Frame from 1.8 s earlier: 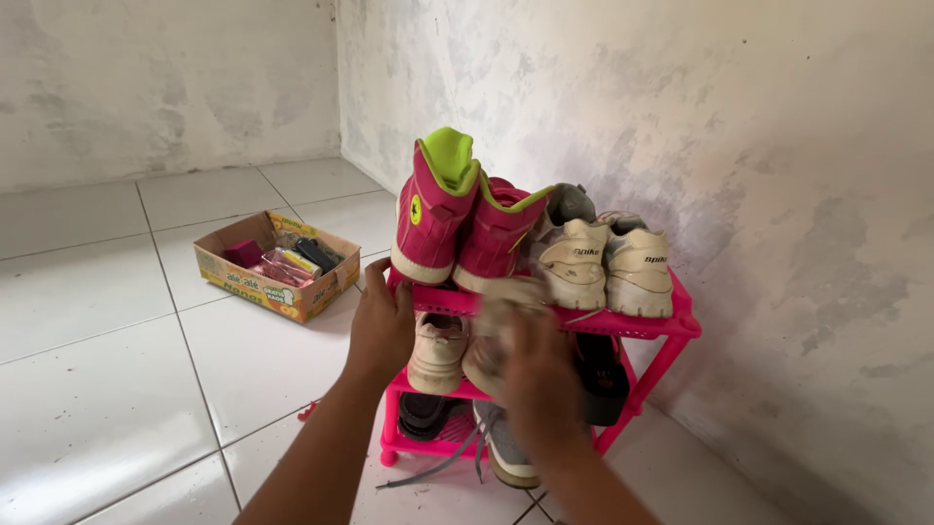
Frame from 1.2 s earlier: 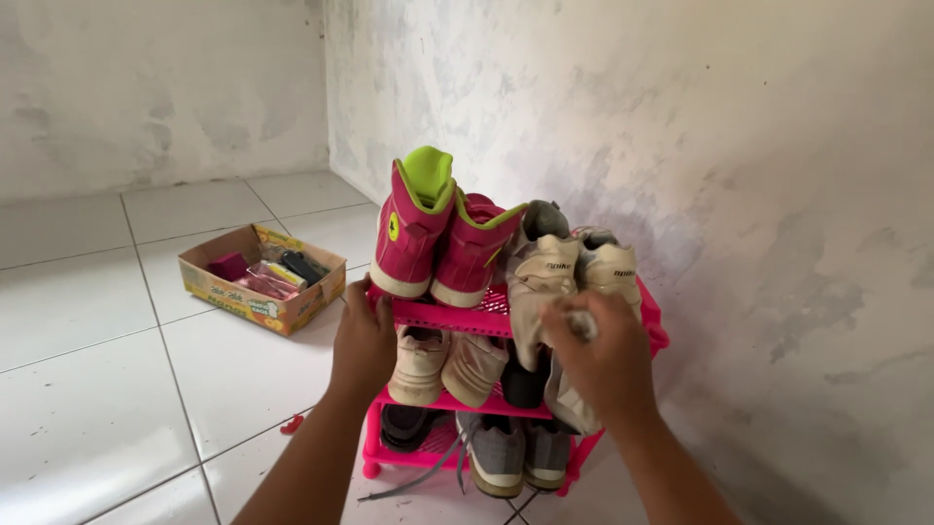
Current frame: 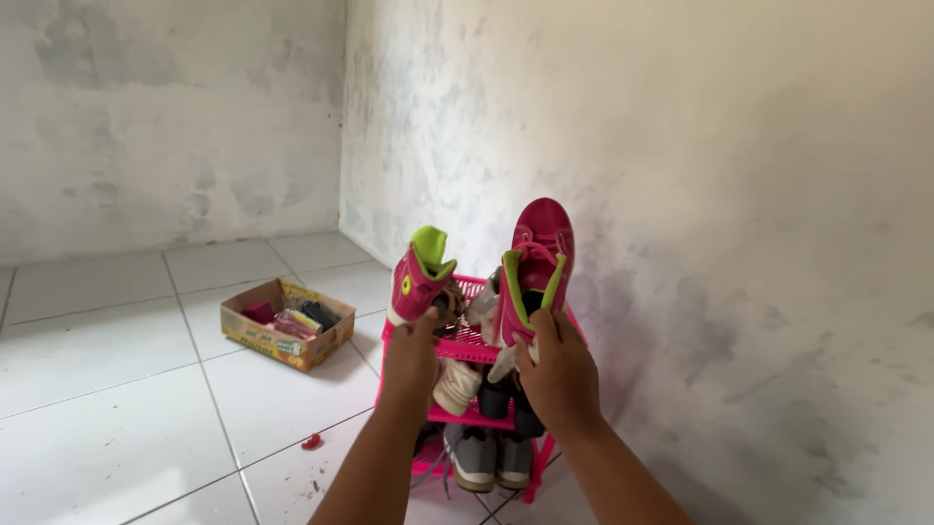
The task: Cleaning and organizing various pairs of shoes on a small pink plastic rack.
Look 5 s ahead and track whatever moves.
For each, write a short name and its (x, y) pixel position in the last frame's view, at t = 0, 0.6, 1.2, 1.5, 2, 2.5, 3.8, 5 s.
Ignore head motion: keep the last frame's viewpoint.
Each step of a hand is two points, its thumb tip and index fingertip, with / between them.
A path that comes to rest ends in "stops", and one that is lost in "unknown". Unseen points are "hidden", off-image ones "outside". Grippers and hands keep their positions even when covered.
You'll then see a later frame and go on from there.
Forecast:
pink high-top sneaker with laces: (536, 274) (510, 257) (429, 265) (409, 267) (426, 276) (390, 283) (451, 304) (426, 316)
off-white wiping cloth: (506, 360) hidden hidden hidden hidden (438, 407) (528, 301) (544, 307)
left hand: (427, 311)/(427, 325) (487, 308)/(488, 294) (423, 281)/(418, 284) (419, 286)/(409, 291) (465, 286)/(453, 325) (346, 272)/(371, 268) (435, 289)/(457, 298) (455, 319)/(450, 322)
right hand: (518, 341)/(533, 321) (497, 383)/(510, 361) (448, 400)/(447, 364) (450, 396)/(446, 348) (453, 388)/(453, 357) (430, 400)/(429, 376) (527, 285)/(556, 272) (528, 333)/(532, 282)

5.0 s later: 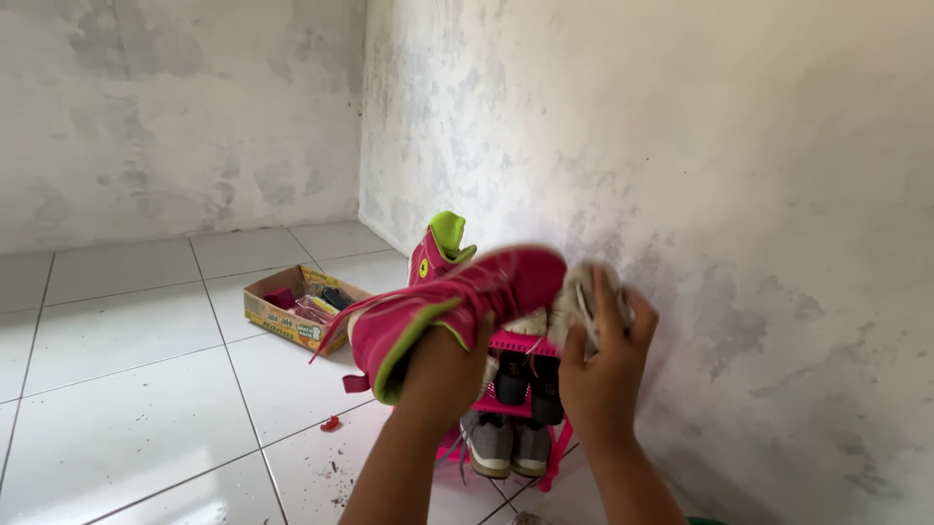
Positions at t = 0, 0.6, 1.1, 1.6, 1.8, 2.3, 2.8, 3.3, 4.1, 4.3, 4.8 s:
pink high-top sneaker with laces: (452, 309) (460, 343) (490, 353) (457, 323) (436, 319) (496, 317) (424, 288) (419, 299) (420, 301) (427, 304) (436, 298)
off-white wiping cloth: (587, 303) (526, 308) (541, 314) (572, 336) (515, 315) (561, 321) (523, 375) (506, 418) (540, 321) (501, 359) (505, 413)
left hand: (485, 313)/(477, 316) (506, 396)/(512, 364) (517, 410)/(526, 367) (470, 385)/(474, 372) (465, 380)/(471, 360) (468, 313)/(472, 322) (379, 278)/(408, 274) (411, 285)/(428, 282) (387, 292)/(413, 271) (407, 296)/(436, 275) (407, 287)/(442, 264)
right hand: (566, 332)/(574, 275) (540, 349)/(501, 307) (560, 344)/(527, 303) (587, 340)/(565, 302) (535, 344)/(492, 300) (571, 322)/(553, 270) (543, 402)/(502, 381) (526, 404)/(491, 384) (563, 348)/(534, 320) (515, 378)/(489, 350) (523, 369)/(510, 332)

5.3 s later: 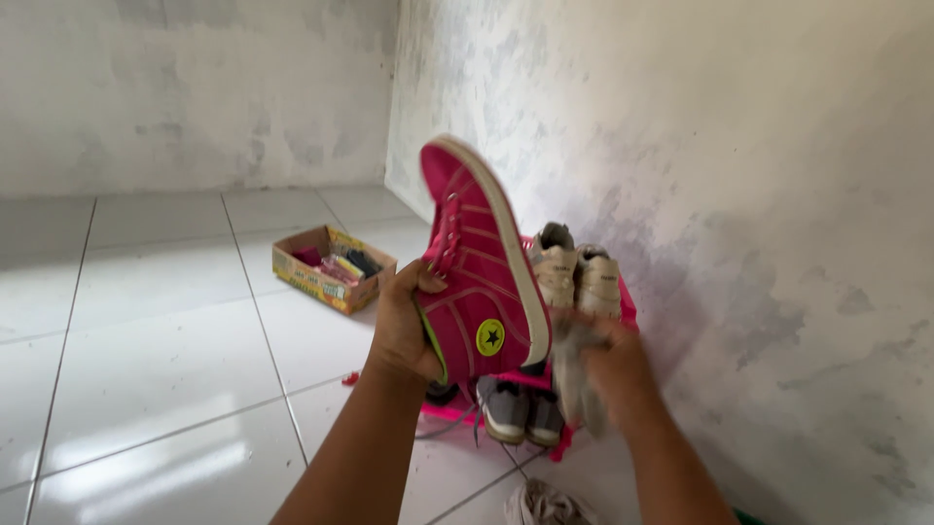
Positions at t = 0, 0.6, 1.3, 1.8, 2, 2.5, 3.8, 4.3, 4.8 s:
pink high-top sneaker with laces: (479, 270) (501, 293) (514, 328) (498, 350) (499, 352) (511, 269) (461, 300) (450, 310) (394, 284)
off-white wiping cloth: (576, 372) (571, 292) (602, 299) (578, 286) (589, 337) (594, 339) (568, 295) (537, 316) (544, 407)
left hand: (436, 284)/(472, 256) (471, 305)/(501, 291) (523, 304)/(515, 291) (496, 299)/(507, 313) (490, 308)/(503, 327) (506, 267)/(501, 276) (465, 362)/(466, 348) (481, 334)/(484, 309) (408, 280)/(405, 290)
right hand: (582, 368)/(564, 332) (587, 305)/(586, 244) (613, 306)/(600, 252) (582, 298)/(562, 248) (603, 338)/(587, 285) (592, 342)/(580, 299) (593, 329)/(569, 282) (539, 351)/(516, 299) (544, 382)/(532, 350)

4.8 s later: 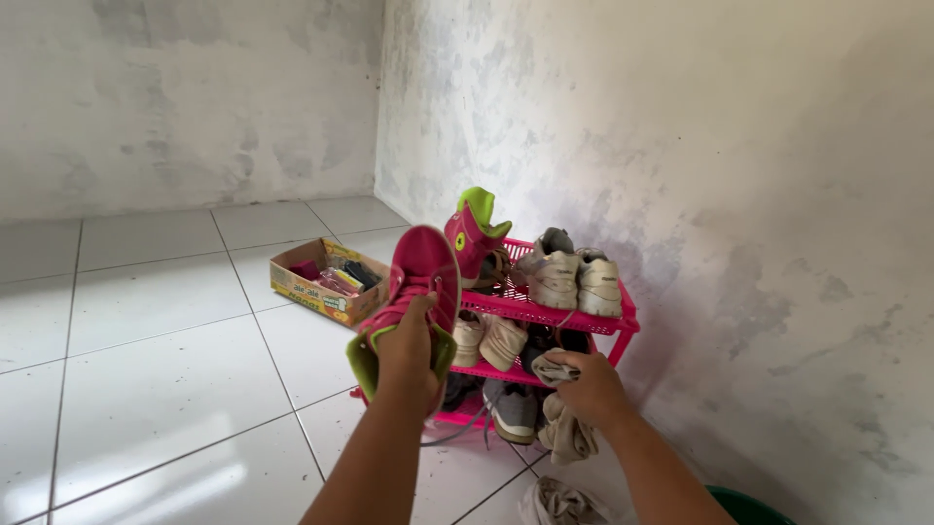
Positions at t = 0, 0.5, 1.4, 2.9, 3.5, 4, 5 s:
pink high-top sneaker with laces: (416, 299) (476, 298) (533, 297) (465, 493) (443, 465) (445, 456) (445, 456)
pink high-top sneaker without laces: (473, 233) (473, 233) (476, 223) (377, 454) (370, 454) (369, 462) (391, 454)
off-white wiping cloth: (563, 408) (559, 435) (538, 394) outside outside outside (478, 462)
left hand: (433, 295)/(429, 305) (480, 305)/(490, 311) (509, 253)/(501, 245) (359, 500)/(361, 471) (400, 478)/(378, 477) (378, 432)/(388, 444) (380, 453)/(381, 437)
right hand: (561, 384)/(547, 354) (520, 381)/(518, 374) (543, 358)/(531, 365) outside (471, 499)/(475, 514) (475, 505)/(479, 507) (474, 457)/(468, 430)

